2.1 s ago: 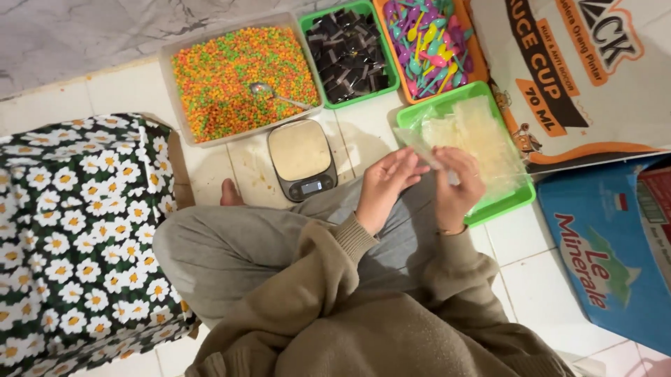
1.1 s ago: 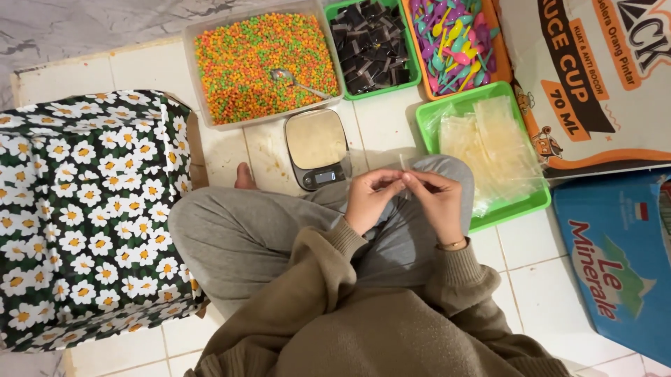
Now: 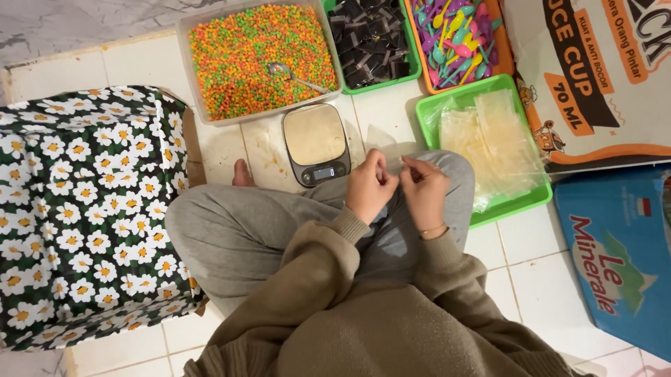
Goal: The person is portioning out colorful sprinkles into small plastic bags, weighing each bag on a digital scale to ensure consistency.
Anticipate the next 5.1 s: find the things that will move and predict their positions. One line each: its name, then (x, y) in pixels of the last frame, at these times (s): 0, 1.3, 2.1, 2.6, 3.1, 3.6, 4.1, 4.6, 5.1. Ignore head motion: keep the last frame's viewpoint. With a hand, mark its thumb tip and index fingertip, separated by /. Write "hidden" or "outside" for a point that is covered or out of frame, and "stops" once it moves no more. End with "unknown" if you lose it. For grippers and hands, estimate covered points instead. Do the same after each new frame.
small clear plastic bag: (392, 162) (388, 113) (397, 128) (402, 137) (403, 139) (380, 151) (336, 129) (240, 57) (229, 57)
yellow plastic spoon: hidden hidden (415, 118) (413, 131) (410, 133) (382, 141) (339, 121) (243, 55) (232, 54)
left hand: (387, 176)/(382, 172) (391, 116)/(394, 112) (396, 125)/(398, 114) (394, 135)/(395, 124) (401, 134)/(403, 124) (388, 176)/(393, 116) (346, 148)/(338, 101) (252, 74)/(228, 35) (248, 67)/(210, 32)
right hand: (406, 169)/(402, 160) (445, 55)/(443, 53) (443, 109)/(448, 109) (432, 123)/(437, 121) (405, 136)/(412, 128) (388, 142)/(395, 129) (355, 134)/(357, 94) (322, 80)/(320, 75) (323, 79)/(330, 76)

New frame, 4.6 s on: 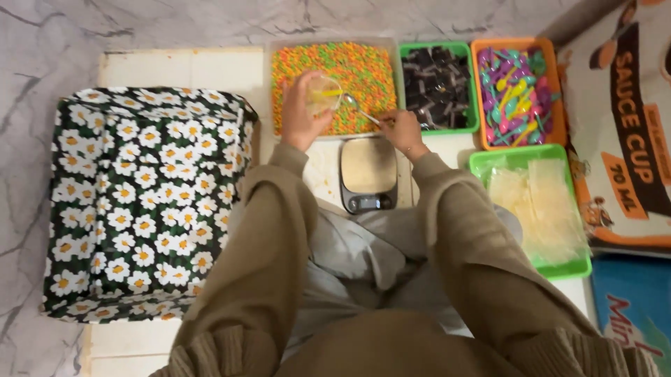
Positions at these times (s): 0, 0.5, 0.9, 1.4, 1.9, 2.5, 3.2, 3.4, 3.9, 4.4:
small clear plastic bag: (324, 95) (309, 91) (301, 90) (301, 91) (309, 97) (312, 97) (307, 95) (306, 94) (312, 97) (302, 88)
yellow plastic spoon: (327, 94) (313, 90) (304, 87) (303, 89) (310, 98) (316, 94) (313, 91) (312, 91) (317, 92) (306, 80)
metal spoon: (363, 112) (357, 110) (361, 99) (357, 108) (359, 73) (363, 76) (357, 103) (360, 80) (331, 72) (362, 111)
left hand: (329, 111)/(321, 75) (322, 103)/(301, 68) (313, 98)/(287, 71) (315, 105)/(286, 71) (318, 112)/(299, 80) (322, 111)/(301, 81) (313, 105)/(299, 82) (314, 105)/(297, 80) (324, 109)/(300, 80) (314, 94)/(291, 75)
right hand: (383, 125)/(382, 121) (379, 122)/(386, 121) (369, 91)/(372, 95) (372, 98)/(360, 106) (395, 54)/(380, 68) (381, 67)/(375, 76) (388, 91)/(377, 101) (398, 63)/(385, 74) (346, 65)/(344, 66) (374, 99)/(373, 108)

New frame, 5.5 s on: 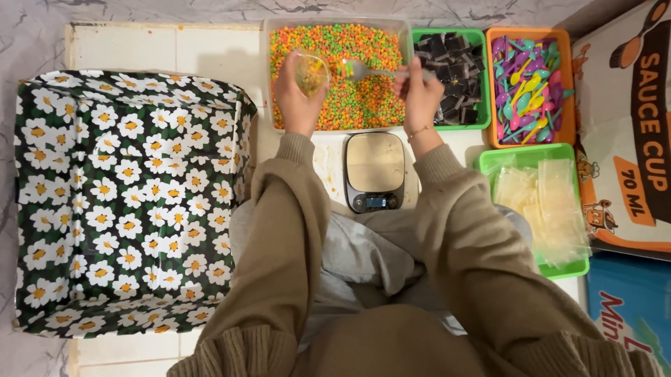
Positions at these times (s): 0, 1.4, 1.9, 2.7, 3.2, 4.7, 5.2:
small clear plastic bag: (310, 73) (314, 71) (337, 74) (344, 61) (353, 66) (379, 153) (376, 157)
yellow plastic spoon: (313, 67) (317, 63) (343, 69) (356, 53) (367, 56) (386, 147) (385, 150)
metal spoon: (375, 72) (376, 110) (367, 111) stops
left hand: (327, 89)/(298, 51) (334, 83)/(301, 48) (355, 105)/(313, 45) (359, 100)/(302, 47) (321, 81)/(324, 71) (333, 138)/(332, 134) (318, 154)/(314, 151)
right hand: (415, 60)/(399, 70) (404, 109)/(413, 102) (356, 78)/(354, 75) (378, 64)/(376, 60) (384, 70)/(381, 70) (409, 158)/(413, 157) (434, 157)/(434, 156)

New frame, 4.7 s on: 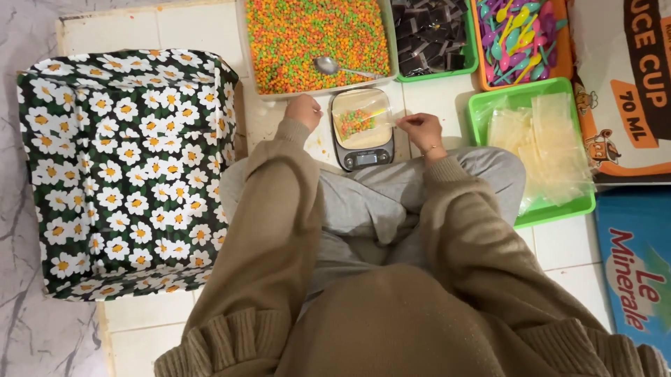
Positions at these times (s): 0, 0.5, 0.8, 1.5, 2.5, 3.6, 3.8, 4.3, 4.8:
small clear plastic bag: (363, 118) (361, 123) (361, 123) (363, 125) (370, 103) (374, 105) stops
yellow plastic spoon: (373, 113) (373, 116) (373, 116) (373, 120) (372, 98) (375, 100) stops
small dark sauce sachet: hidden hidden hidden hidden hidden (392, 86) (390, 90) (380, 99) (384, 90)
left hand: (319, 111)/(318, 107) (301, 128)/(298, 125) (303, 128)/(299, 126) (366, 143)/(348, 87) (388, 118)/(369, 71) stops
right hand: (399, 121)/(404, 120) (424, 117)/(425, 115) (423, 117)/(423, 115) (385, 125)/(386, 122) (431, 78)/(434, 73) (405, 75)/(406, 77) (391, 86)/(396, 85) stops

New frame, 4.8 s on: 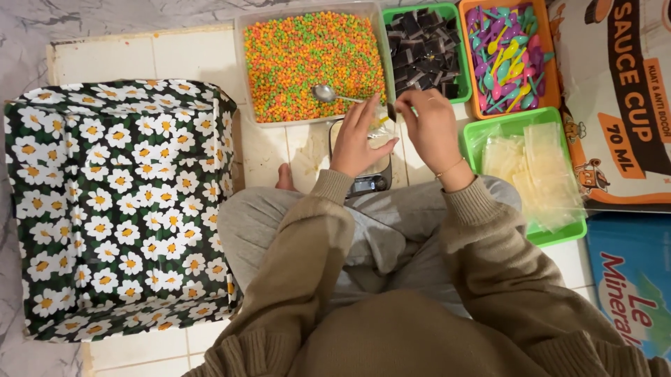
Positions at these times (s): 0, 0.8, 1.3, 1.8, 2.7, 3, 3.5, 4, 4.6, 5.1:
small dark sauce sachet: (391, 111) (387, 122) (384, 129) (381, 135) (378, 123) (376, 127) (375, 133) (372, 136) (377, 133) (377, 132)
left hand: (397, 140)/(378, 93) (396, 143)/(380, 95) (396, 140)/(382, 94) (377, 118)/(380, 115) (372, 114)/(371, 112) (377, 116)/(375, 115) (378, 117)/(375, 115) (375, 115)/(372, 116) (374, 116)/(371, 116) (379, 119)/(376, 116)
right hand: (395, 105)/(399, 103) (387, 125)/(390, 121) (384, 124)/(384, 134) (387, 130)/(389, 127) (379, 120)/(384, 111) (377, 123)/(385, 117) (379, 129)/(384, 131) (378, 129)/(382, 136) (383, 121)/(391, 106) (384, 124)/(392, 118)

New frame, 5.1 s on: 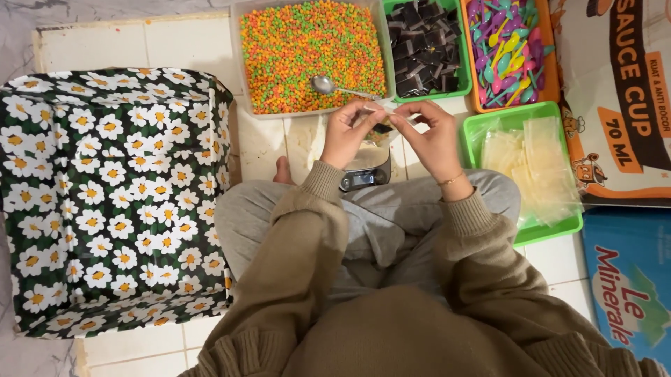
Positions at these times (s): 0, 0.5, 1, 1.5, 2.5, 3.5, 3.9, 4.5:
small clear plastic bag: (377, 128) (377, 129) (381, 128) (380, 133) (128, 116) (35, 123) (26, 119) (21, 130)
small dark sauce sachet: (382, 128) (380, 131) (382, 128) (384, 131) (123, 110) (23, 121) (17, 121) (10, 124)
left hand: (384, 114)/(381, 110) (382, 114)/(382, 112) (385, 114)/(382, 110) (388, 118)/(386, 112) (99, 99)/(90, 98) (38, 135)/outside (16, 127)/outside (11, 136)/outside
right hand: (390, 120)/(397, 113) (389, 119)/(393, 118) (401, 122)/(406, 114) (399, 117)/(400, 112) (434, 148)/(439, 132) (483, 152)/(481, 143) stops

